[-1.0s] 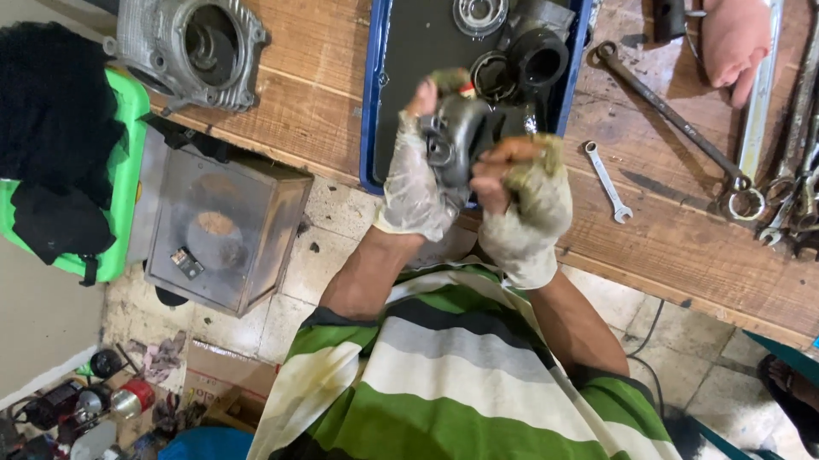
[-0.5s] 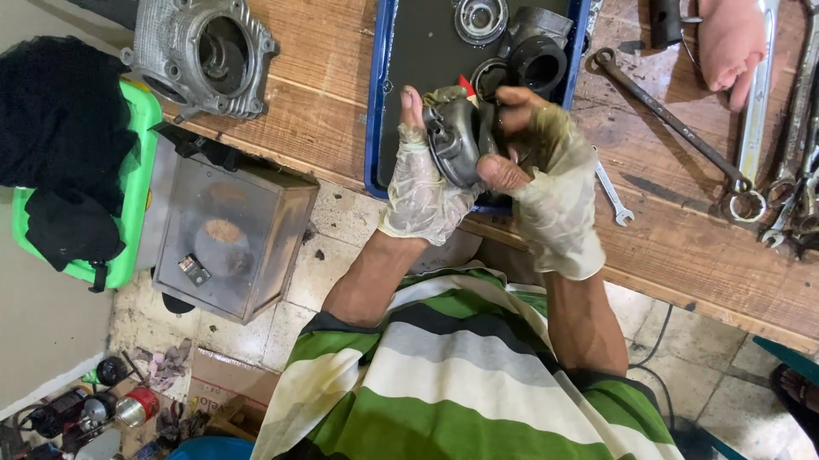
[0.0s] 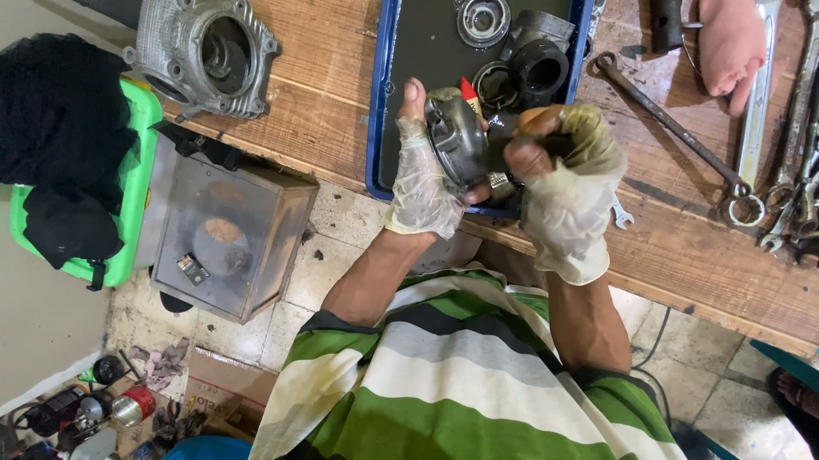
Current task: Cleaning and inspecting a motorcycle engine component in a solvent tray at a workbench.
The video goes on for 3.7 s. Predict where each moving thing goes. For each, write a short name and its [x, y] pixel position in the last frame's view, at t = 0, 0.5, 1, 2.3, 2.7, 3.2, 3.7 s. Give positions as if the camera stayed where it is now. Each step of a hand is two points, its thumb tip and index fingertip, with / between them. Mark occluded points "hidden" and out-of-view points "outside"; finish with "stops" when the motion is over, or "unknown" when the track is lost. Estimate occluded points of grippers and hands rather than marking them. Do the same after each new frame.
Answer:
grey metal engine cover: [458, 141] [471, 164] [479, 168] [500, 154] [502, 162] stops
dark piece of sandpaper: [503, 138] [489, 148] [509, 153] [559, 141] [562, 146] [560, 151] [557, 151]
left hand: [406, 89]/[475, 124] [453, 134]/[456, 94] [478, 156]/[467, 86] [527, 195]/[531, 111] [526, 198]/[532, 117] [520, 199]/[521, 112] [520, 207]/[526, 123]
right hand: [509, 142]/[529, 138] [464, 156]/[488, 134] [511, 138]/[519, 133] [507, 138]/[546, 137] [507, 149]/[549, 148] [510, 138]/[547, 143] [511, 144]/[550, 151]

